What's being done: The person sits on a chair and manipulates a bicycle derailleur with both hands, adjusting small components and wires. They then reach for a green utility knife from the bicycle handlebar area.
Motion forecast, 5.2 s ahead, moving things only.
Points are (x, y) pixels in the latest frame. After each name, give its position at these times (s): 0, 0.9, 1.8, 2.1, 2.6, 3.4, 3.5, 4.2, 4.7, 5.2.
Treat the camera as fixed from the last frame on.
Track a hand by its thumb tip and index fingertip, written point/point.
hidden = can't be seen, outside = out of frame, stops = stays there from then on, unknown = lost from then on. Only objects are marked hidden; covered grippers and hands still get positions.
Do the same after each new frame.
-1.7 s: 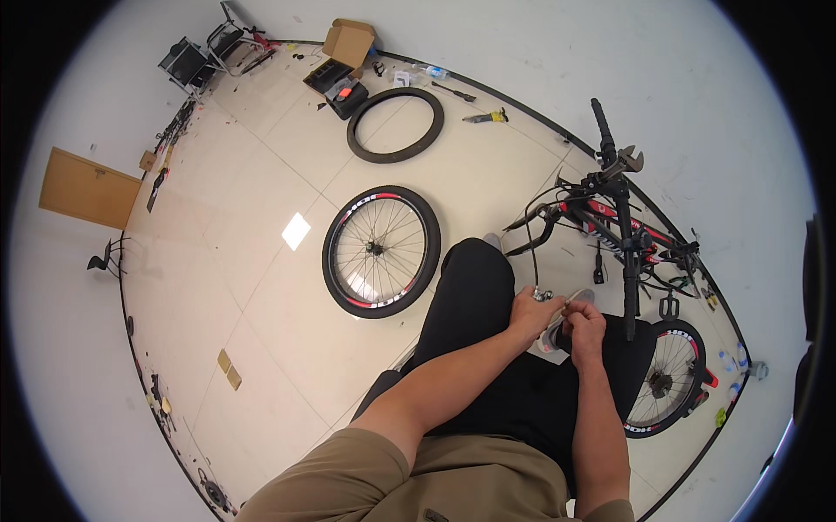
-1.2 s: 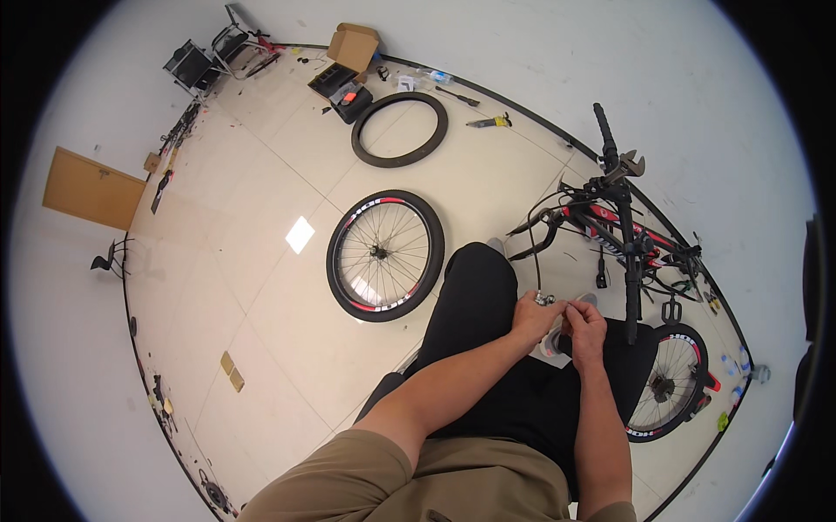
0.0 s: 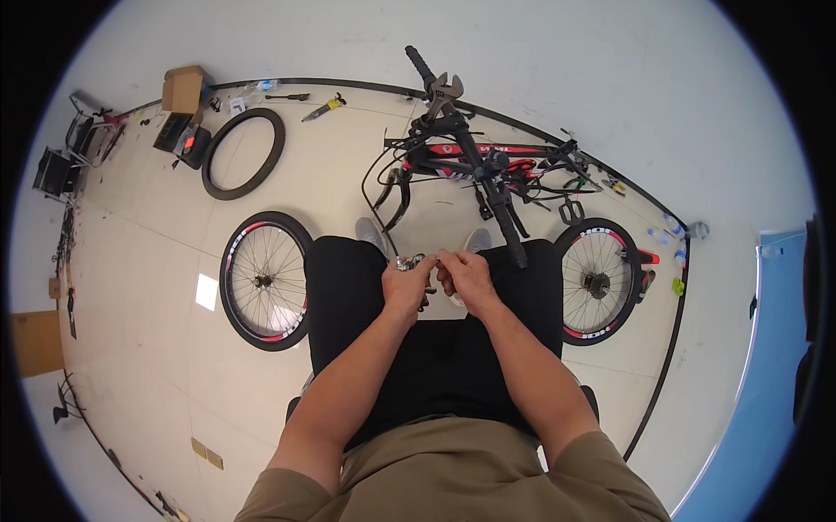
right hand: (443, 253)/(439, 267) (450, 270)/(437, 255) (447, 268)/(434, 254) (448, 269)/(435, 258) (452, 267)/(440, 259) (452, 268)/(439, 260) (450, 267)/(437, 258) (435, 261)/(431, 256) (433, 258)/(433, 261) (456, 265)/(446, 247)

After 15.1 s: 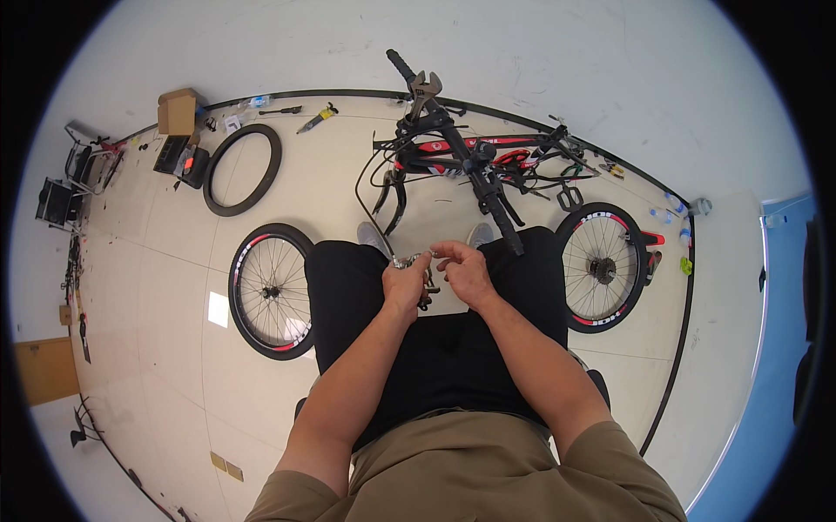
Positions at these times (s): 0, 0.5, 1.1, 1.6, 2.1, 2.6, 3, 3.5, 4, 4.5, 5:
right hand: (450, 266)/(433, 247) (450, 268)/(435, 251) (450, 268)/(437, 255) (451, 267)/(438, 252) (448, 266)/(433, 250) (431, 254)/(434, 267) (431, 253)/(434, 265) (447, 265)/(432, 249) (453, 261)/(438, 239) stops

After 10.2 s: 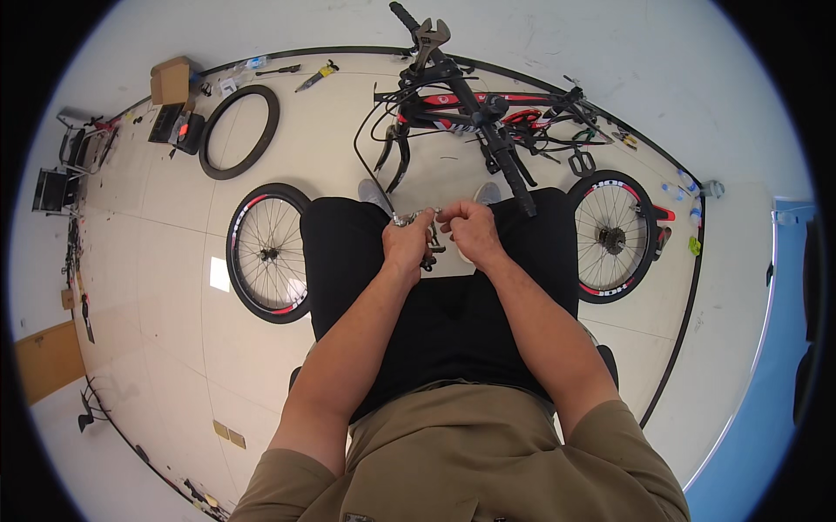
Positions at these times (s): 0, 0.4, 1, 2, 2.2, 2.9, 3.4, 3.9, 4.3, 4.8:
right hand: (455, 222)/(442, 217) (456, 224)/(443, 219) (457, 225)/(438, 205) (456, 226)/(437, 206) (456, 225)/(435, 205) (456, 224)/(437, 201) (455, 220)/(438, 205) (458, 216)/(444, 196) (461, 218)/(447, 203) (461, 220)/(446, 203)

